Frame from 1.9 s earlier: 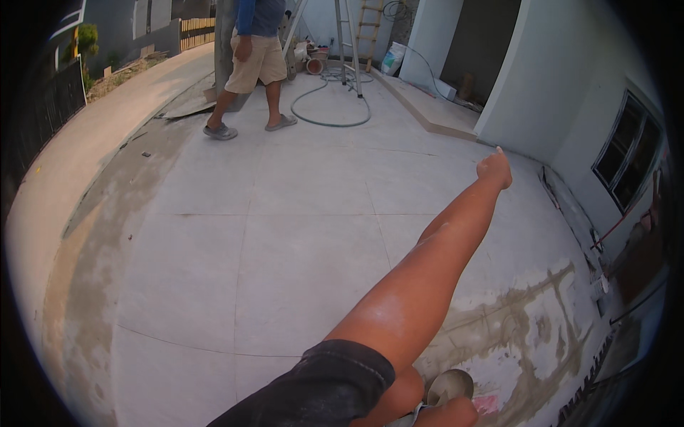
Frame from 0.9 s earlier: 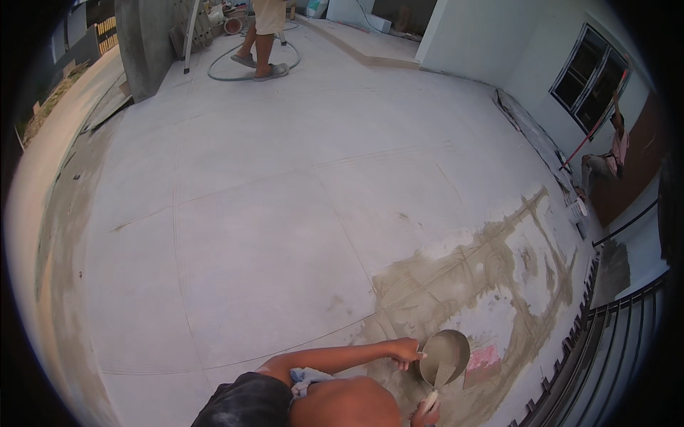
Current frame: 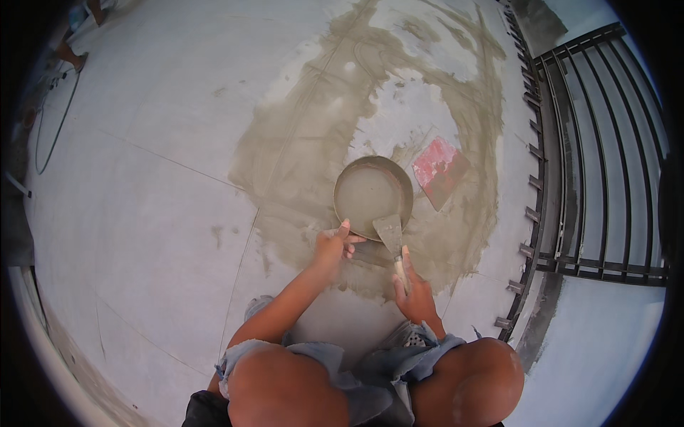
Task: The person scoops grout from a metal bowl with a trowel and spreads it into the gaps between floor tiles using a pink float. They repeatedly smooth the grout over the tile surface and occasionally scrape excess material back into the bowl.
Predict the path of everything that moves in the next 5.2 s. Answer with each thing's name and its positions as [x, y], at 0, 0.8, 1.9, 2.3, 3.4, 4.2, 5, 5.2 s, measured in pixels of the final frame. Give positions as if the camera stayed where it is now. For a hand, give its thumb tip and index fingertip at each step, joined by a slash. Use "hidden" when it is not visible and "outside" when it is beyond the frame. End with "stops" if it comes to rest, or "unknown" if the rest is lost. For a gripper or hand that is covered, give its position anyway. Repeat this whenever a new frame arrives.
wooden-handled trowel: [397, 254] [393, 256] [423, 296] [476, 365] [450, 298] outside [439, 332] [450, 309]
left hand: [348, 219]/[358, 234] [347, 218]/[358, 233] [341, 218]/[353, 229] [336, 211]/[348, 220] [313, 306]/[314, 299] [300, 299]/[303, 291] [314, 307]/[317, 301] [317, 308]/[319, 302]
right hand: [396, 279]/[409, 248] [399, 265]/[383, 263] [424, 302]/[414, 300] [469, 368]/[470, 362] [442, 314]/[449, 307] outside [430, 340]/[449, 326] [441, 320]/[458, 306]

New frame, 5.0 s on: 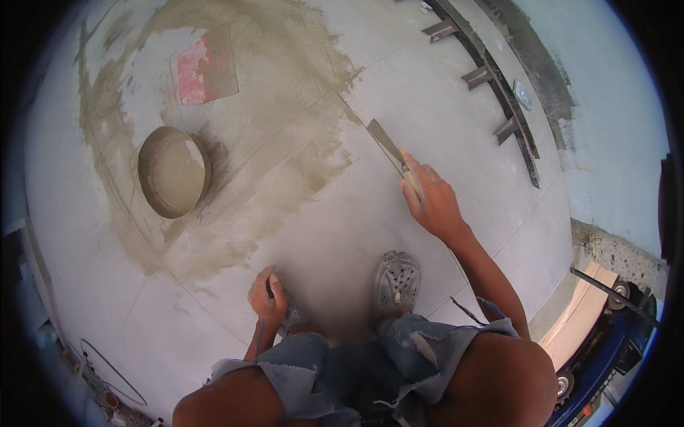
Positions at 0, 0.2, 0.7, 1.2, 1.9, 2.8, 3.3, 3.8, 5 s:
wooden-handled trowel: [403, 168] [384, 134] [381, 151] [418, 183] [491, 232] [97, 223] [192, 280] [198, 285] [323, 395]
left hand: [272, 277]/[272, 268] [275, 275]/[274, 266] [280, 275]/[278, 267] [289, 270]/[286, 262] [285, 265]/[280, 257] [281, 404]/[287, 385] [262, 373]/[257, 369] [256, 367]/[237, 366] [251, 364]/[237, 359]
right hand: [406, 185]/[406, 151] [390, 155]/[389, 121] [388, 175]/[387, 143] [422, 200]/[425, 173] [436, 207]/[445, 189] [110, 252]/[96, 218] [198, 301]/[196, 264] [196, 300]/[199, 271] [321, 404]/[327, 392]

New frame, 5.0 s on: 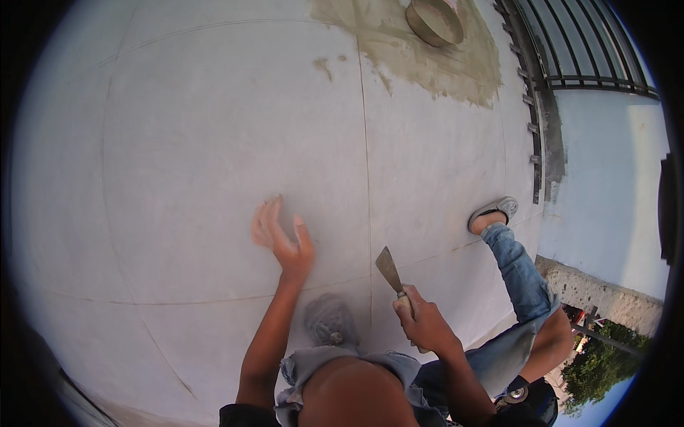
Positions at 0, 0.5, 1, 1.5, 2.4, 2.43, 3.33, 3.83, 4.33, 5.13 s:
wooden-handled trowel: [401, 292] [374, 58] [376, 99] [404, 274] [381, 126] [382, 139] [393, 287] [521, 314] [442, 274] [398, 277]
left hand: [297, 220]/[278, 202] [292, 216]/[275, 201] [296, 211]/[282, 194] [294, 209]/[279, 193] [294, 218]/[286, 203] [293, 218]/[285, 204] [297, 204]/[291, 190] [298, 201]/[288, 186] [325, 232]/[302, 198] [353, 288]/[334, 235]
right hand: [397, 306]/[401, 291] [366, 63]/[374, 61] [367, 112]/[376, 112] [397, 287]/[401, 275] [376, 131]/[385, 131] [376, 148]/[386, 148] [386, 298]/[395, 294] [510, 323]/[508, 316] [453, 280]/[447, 270] [401, 282]/[397, 278]

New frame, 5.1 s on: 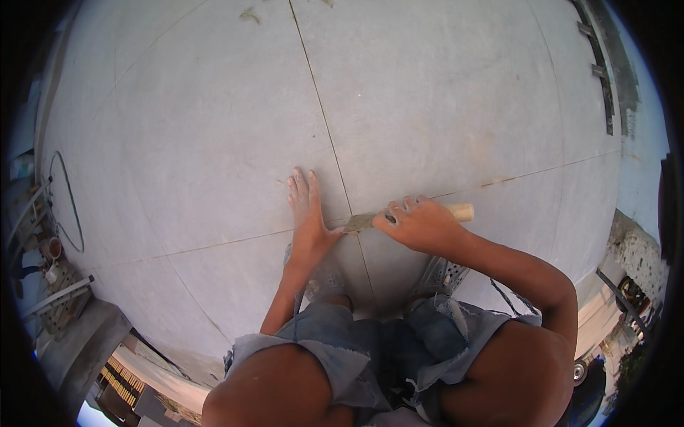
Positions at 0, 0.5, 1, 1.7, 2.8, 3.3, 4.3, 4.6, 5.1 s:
wooden-handled trowel: [390, 219] [386, 227] [451, 202] [591, 213] [499, 210] [464, 185] [460, 39] [455, 53] [451, 27]
left hand: [347, 229]/[308, 171] [338, 230]/[306, 174] [350, 232]/[308, 171] [343, 234]/[302, 172] [348, 233]/[308, 172] [347, 221]/[308, 171] [299, 149]/[270, 131] [309, 148]/[276, 129] [308, 251]/[323, 240]
right hand: [395, 226]/[388, 219] [397, 224]/[385, 213] [463, 198]/[465, 195] [571, 210]/[576, 212] [494, 203]/[489, 209] [445, 197]/[436, 188] [482, 74]/[493, 48] [514, 83]/[521, 60] [485, 309]/[481, 280]

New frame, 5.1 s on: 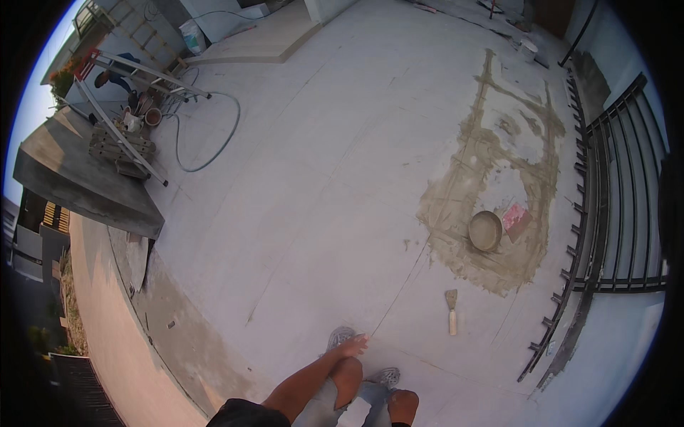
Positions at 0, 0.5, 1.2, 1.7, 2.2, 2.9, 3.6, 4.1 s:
left hand: [360, 334]/[359, 334] [268, 382]/[263, 374] [219, 331]/[225, 331] [227, 230]/[227, 243] [216, 182]/[218, 188] [193, 82]/[194, 86] [210, 46]/[212, 51] [218, 21]/[219, 26]
right hand: [394, 386]/[398, 381] [367, 398]/[372, 389] [316, 310]/[325, 306] [298, 172]/[304, 177] [247, 64]/[253, 65] [251, 45]/[254, 47] [242, 31]/[245, 34] outside

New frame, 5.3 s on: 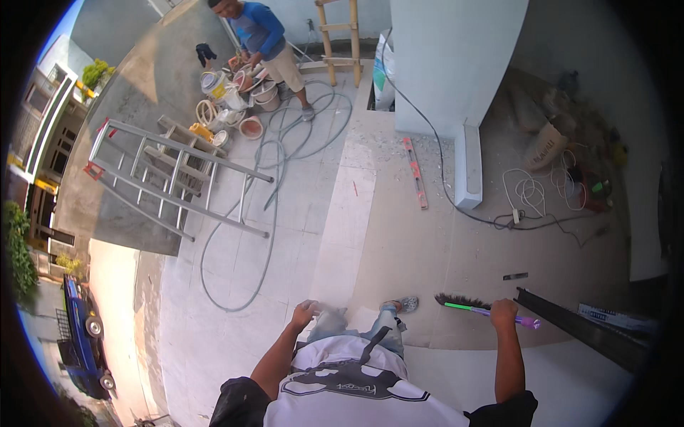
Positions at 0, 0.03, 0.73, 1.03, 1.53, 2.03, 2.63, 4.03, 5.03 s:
green broom with purple handle: [479, 310] [474, 299] [273, 261] [235, 288] [196, 323] [175, 363] [184, 390] [186, 389] [191, 426]
left hand: [314, 302]/[316, 304] [308, 304]/[311, 305] [288, 341]/[294, 341] [293, 334]/[301, 334] [267, 361]/[274, 361] [213, 394]/[216, 392] [204, 396]/[206, 394] [170, 405]/[173, 404] [175, 421]/[178, 419]
right hand: [495, 314]/[495, 312] [490, 309]/[491, 306] [300, 255]/[294, 250] [237, 260]/[235, 258] [202, 305]/[204, 304] [158, 344]/[161, 345] [158, 382]/[160, 382] [159, 391]/[159, 389] [164, 420]/[165, 420]

